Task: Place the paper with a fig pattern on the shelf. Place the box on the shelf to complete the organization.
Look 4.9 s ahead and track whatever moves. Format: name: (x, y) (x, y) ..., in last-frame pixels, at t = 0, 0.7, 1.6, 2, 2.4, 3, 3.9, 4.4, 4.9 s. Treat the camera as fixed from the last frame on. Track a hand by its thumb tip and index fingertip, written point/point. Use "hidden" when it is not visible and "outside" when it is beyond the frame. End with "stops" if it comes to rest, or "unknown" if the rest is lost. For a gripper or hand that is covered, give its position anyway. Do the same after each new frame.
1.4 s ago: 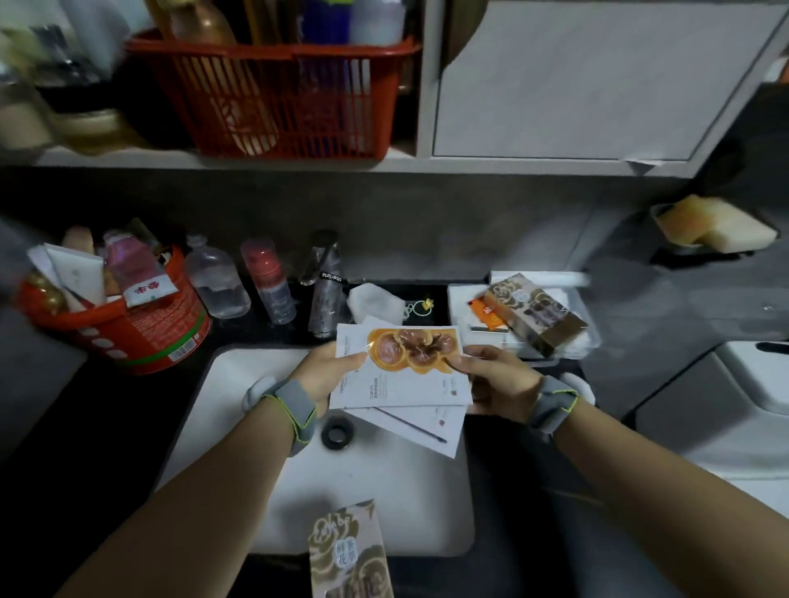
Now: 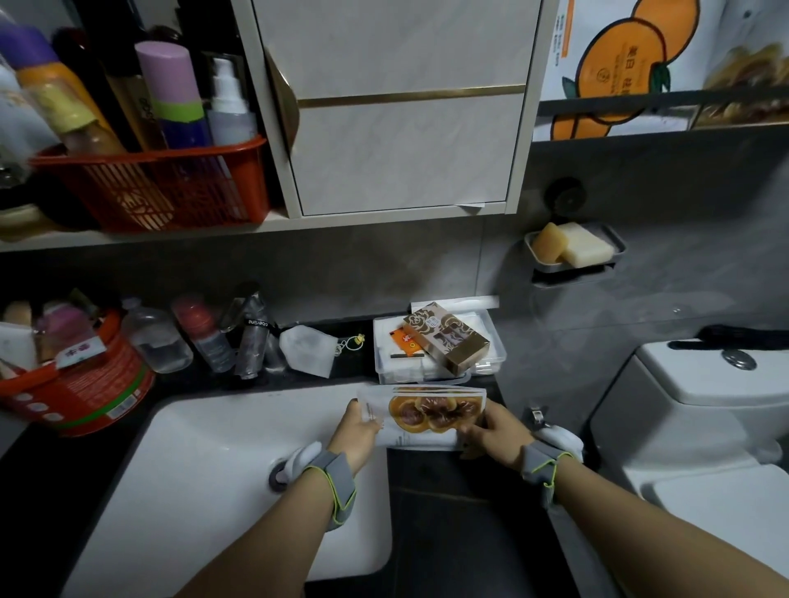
white fig-pattern paper packets: (423, 415) (527, 305) outside outside outside outside (787, 55) stops
left hand: (377, 417)/(377, 407) (460, 314)/(481, 304) outside (771, 29)/(742, 47) (770, 56)/(727, 61) outside/(788, 6) (526, 252)/(529, 216) (396, 380)/(387, 351) (333, 494)/(299, 462)
right hand: (462, 427)/(454, 404) (583, 302)/(582, 289) outside outside outside outside (520, 265)/(507, 258) (435, 352)/(453, 327) (418, 346)/(453, 334)

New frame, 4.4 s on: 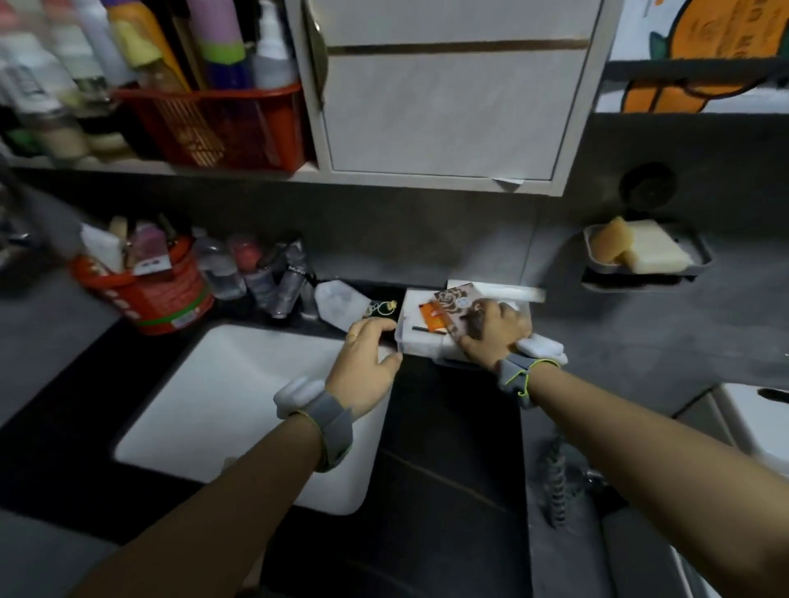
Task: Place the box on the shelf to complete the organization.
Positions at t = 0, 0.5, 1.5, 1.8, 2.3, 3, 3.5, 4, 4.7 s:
gold floral box: hidden (231, 477) (285, 471) (380, 415) outside outside outside outside outside
gold floral box: (464, 308) (457, 313) (381, 398) (477, 356) outside outside outside outside hidden
left hand: (396, 350)/(396, 321) (321, 439)/(300, 403) (323, 506)/(243, 453) (429, 438)/(321, 373) outside/(739, 121) outside outside outside outside
right hand: (453, 334)/(481, 313) (436, 324)/(479, 320) (371, 450)/(408, 391) (455, 411)/(513, 332) outside outside outside outside outside

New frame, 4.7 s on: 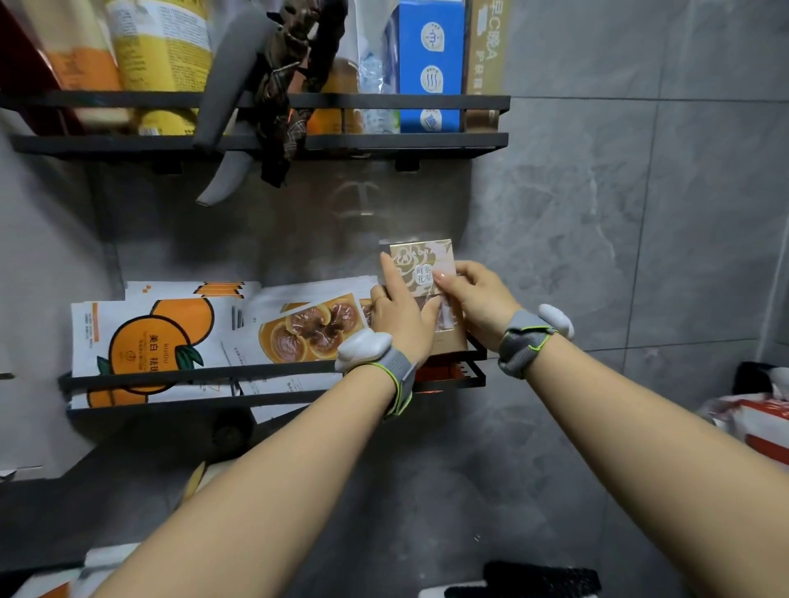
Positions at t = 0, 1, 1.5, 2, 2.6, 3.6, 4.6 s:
white fig-pattern paper packets: (308, 339) (308, 339) (306, 340) (317, 327) (330, 334) (344, 335) (323, 336)
gold floral box: (425, 292) (422, 316) (423, 291) stops
left hand: (434, 298)/(381, 249) (388, 350)/(396, 328) (257, 353)/(260, 322) (244, 328)/(244, 320) (252, 351)/(256, 347) (269, 348)/(278, 300) (232, 347)/(251, 313)
right hand: (435, 276)/(435, 274) (431, 304)/(432, 289) (344, 301)/(344, 294) (370, 294)/(372, 299) (377, 297)/(393, 318) (399, 315)/(411, 306) (365, 321)/(377, 297)

